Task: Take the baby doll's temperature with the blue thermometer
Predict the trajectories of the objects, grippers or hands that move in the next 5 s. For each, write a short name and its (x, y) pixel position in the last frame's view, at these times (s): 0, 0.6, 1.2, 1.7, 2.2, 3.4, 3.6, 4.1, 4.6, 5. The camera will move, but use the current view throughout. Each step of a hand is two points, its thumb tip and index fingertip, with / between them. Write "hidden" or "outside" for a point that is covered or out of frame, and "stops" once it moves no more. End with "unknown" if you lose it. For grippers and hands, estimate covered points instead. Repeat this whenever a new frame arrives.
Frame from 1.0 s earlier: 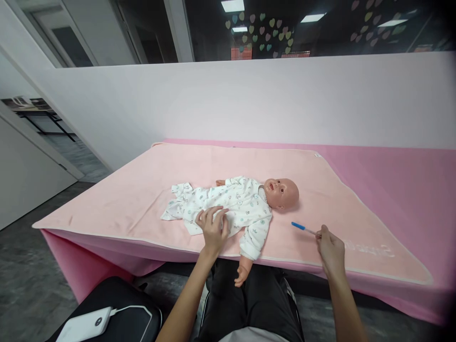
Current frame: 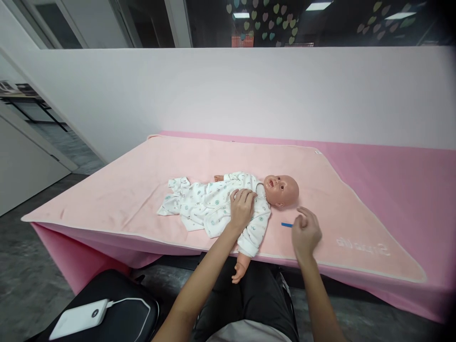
left hand: (253, 198)/(257, 196) (248, 196)/(247, 203) (249, 198)/(246, 206) (243, 200)/(243, 195) (239, 201)/(240, 199) (235, 199)/(237, 198) (235, 200)/(238, 198) (237, 202)/(239, 199) (232, 207)/(235, 202) (223, 210)/(224, 207)
right hand: (302, 218)/(298, 209) (254, 197)/(249, 193) (254, 197)/(252, 195) (258, 197)/(257, 195) (260, 197)/(259, 193) (241, 200)/(236, 196) (241, 200)/(236, 196) (242, 201)/(238, 195) stops

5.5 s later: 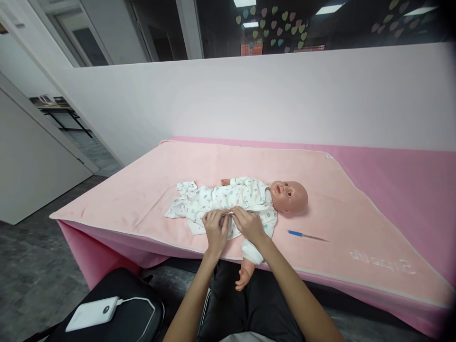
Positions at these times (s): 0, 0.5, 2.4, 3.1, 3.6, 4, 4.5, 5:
blue thermometer: (307, 236) (307, 236) (309, 221) hidden hidden hidden hidden hidden
left hand: (228, 215)/(231, 214) (228, 214)/(231, 210) (239, 178)/(241, 184) (250, 180)/(249, 176) (211, 194)/(222, 194) (245, 179)/(247, 175) (237, 176)/(233, 180) (237, 179)/(234, 186)
right hand: (234, 215)/(230, 210) (233, 214)/(233, 213) (328, 231)/(323, 228) (257, 175)/(258, 175) (273, 190)/(267, 188) (277, 198)/(273, 193) (305, 185)/(292, 189) unknown

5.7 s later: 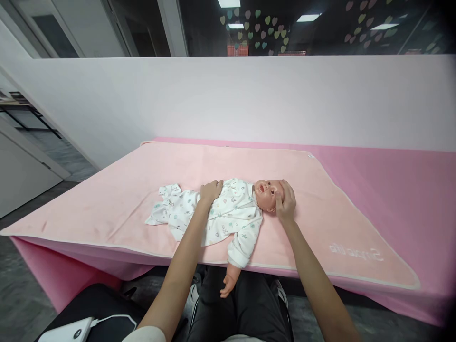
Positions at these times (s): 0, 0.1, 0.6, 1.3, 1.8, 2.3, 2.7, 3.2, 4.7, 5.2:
left hand: (222, 181)/(220, 187) (222, 181)/(219, 187) (222, 180)/(220, 187) (222, 181)/(220, 187) (222, 181)/(220, 187) (222, 181)/(220, 187) (222, 181)/(220, 187) (222, 181)/(220, 188) (241, 184)/(242, 182) (240, 186)/(243, 185)
right hand: (279, 193)/(280, 181) (281, 192)/(280, 182) (290, 188)/(285, 188) (288, 185)/(282, 184) (293, 184)/(276, 186) (295, 185)/(280, 184) (288, 187)/(278, 189) stops

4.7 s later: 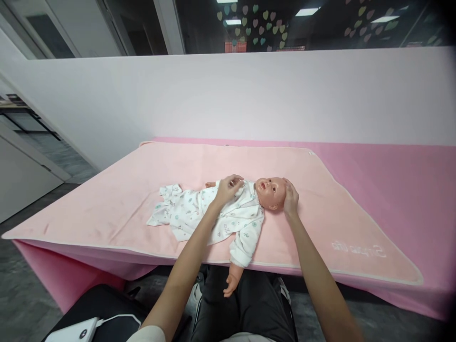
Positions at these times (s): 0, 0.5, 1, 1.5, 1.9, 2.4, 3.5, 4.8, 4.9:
blue thermometer: hidden hidden hidden hidden (261, 194) (271, 214) (282, 231) stops
left hand: (242, 183)/(243, 181) (241, 185)/(243, 184) (232, 179)/(236, 180) (230, 179)/(235, 179) (241, 187)/(243, 187) (242, 192)/(245, 190) (245, 198)/(247, 194) stops
right hand: (288, 184)/(283, 180) (291, 184)/(284, 188) (246, 196)/(241, 196) (246, 187)/(244, 188) (287, 189)/(282, 192) (290, 219)/(289, 220) (248, 200)/(243, 194) (249, 202)/(248, 197) (250, 202)/(248, 197)

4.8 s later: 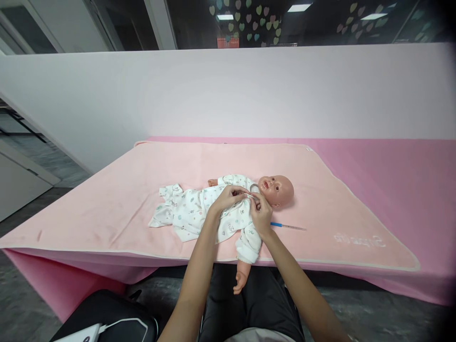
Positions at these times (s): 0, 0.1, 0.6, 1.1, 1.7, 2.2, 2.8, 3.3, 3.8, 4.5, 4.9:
left hand: (249, 196)/(251, 194) (249, 196)/(251, 194) (248, 194)/(251, 195) (248, 196)/(250, 197) (249, 198)/(249, 193) (249, 201)/(252, 193) (236, 207)/(237, 201) (237, 209)/(239, 205) stops
right hand: (253, 199)/(251, 194) (253, 199)/(251, 194) (252, 199)/(250, 197) (255, 199)/(250, 197) (250, 199)/(248, 195) (252, 199)/(249, 193) (248, 204)/(244, 195) (244, 205)/(240, 203) stops

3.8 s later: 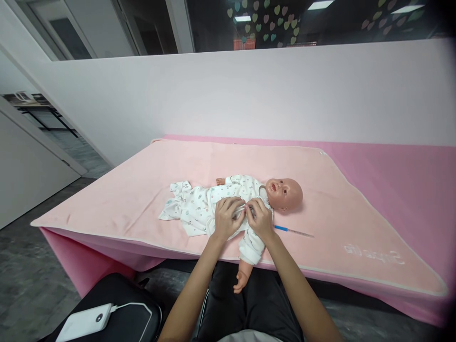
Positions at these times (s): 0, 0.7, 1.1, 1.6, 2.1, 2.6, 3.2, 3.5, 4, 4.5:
left hand: (244, 210)/(245, 204) (244, 209)/(244, 204) (241, 208)/(243, 206) (236, 211)/(238, 213) (241, 208)/(242, 206) (243, 209)/(242, 205) (221, 211)/(226, 205) (223, 211)/(227, 205) (229, 215)/(230, 206) (227, 212)/(227, 205)
right hand: (248, 207)/(245, 206) (248, 205)/(245, 204) (248, 205)/(245, 204) (245, 207)/(242, 207) (247, 205)/(244, 205) (248, 206)/(245, 205) (235, 212)/(229, 209) (233, 213)/(229, 209) (236, 211)/(232, 210) (235, 209)/(232, 205)

